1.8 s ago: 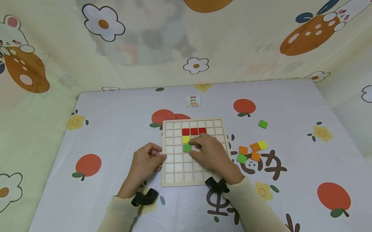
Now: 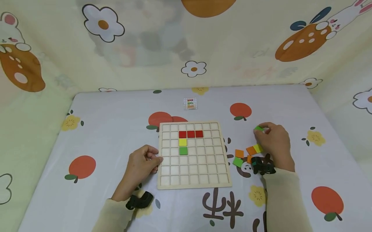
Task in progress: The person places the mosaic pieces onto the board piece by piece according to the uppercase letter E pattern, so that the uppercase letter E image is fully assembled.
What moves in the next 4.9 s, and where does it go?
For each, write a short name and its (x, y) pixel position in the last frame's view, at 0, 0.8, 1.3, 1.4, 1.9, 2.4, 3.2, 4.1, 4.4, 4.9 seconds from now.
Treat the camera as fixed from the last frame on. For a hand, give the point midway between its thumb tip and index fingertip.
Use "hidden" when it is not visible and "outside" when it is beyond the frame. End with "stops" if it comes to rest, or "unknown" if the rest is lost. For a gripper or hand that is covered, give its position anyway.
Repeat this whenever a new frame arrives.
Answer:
green square tile: (259, 129) (248, 130) (241, 131) (236, 131) (212, 138) (196, 148) (193, 150) stops
right hand: (261, 128) (252, 130) (245, 132) (240, 132) (218, 140) (203, 150) (199, 151) (198, 151) (199, 151) (215, 143)

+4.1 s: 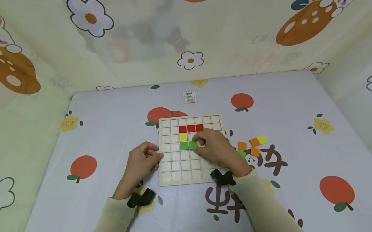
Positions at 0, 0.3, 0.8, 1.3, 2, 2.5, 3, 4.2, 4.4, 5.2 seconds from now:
green square tile: (242, 153) (242, 153) (241, 154) (240, 154) (236, 159) (237, 159) (231, 152) (203, 144) stops
right hand: (200, 146) (200, 145) (217, 137) (245, 155) (243, 158) (241, 158) (236, 152) (208, 144) stops

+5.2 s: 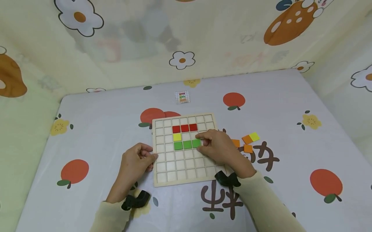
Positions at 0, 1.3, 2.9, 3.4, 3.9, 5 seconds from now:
yellow square tile: (255, 137) (253, 137) (254, 139) (247, 135) (212, 144) (182, 154)
right hand: (202, 142) (257, 137) (258, 140) (250, 136) (218, 145) (188, 154)

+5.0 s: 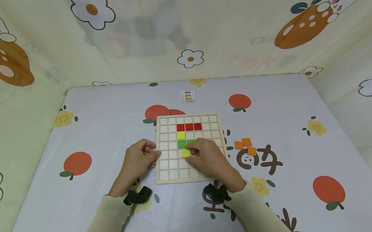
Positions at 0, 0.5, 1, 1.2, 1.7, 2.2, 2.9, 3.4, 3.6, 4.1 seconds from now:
orange square tile: (239, 145) (239, 145) (239, 145) (239, 145) (239, 145) (239, 146) (239, 146) (234, 146) (232, 148) (231, 149)
right hand: (192, 154) (190, 154) (190, 153) (189, 153) (189, 152) (216, 143) (242, 146) (238, 145) (236, 146) (236, 149)

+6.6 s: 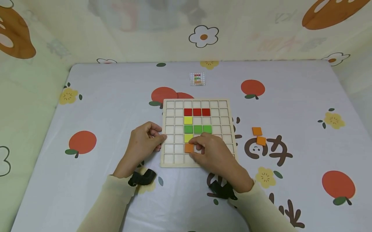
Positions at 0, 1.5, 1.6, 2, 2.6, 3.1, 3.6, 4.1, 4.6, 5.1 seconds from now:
orange square tile: (257, 131) (257, 131) (257, 131) (257, 131) (257, 131) (257, 132) (255, 132) (243, 133) (241, 136) (235, 135)

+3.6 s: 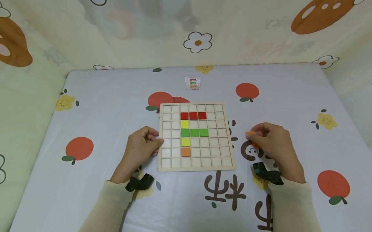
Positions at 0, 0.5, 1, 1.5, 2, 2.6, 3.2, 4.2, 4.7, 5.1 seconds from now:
orange square tile: (251, 134) (239, 134) (236, 138) (231, 137) (204, 147) (197, 151) stops
right hand: (253, 133) (243, 133) (242, 137) (236, 137) (211, 149) (204, 151) (204, 152) (203, 152) (203, 152) (208, 147)

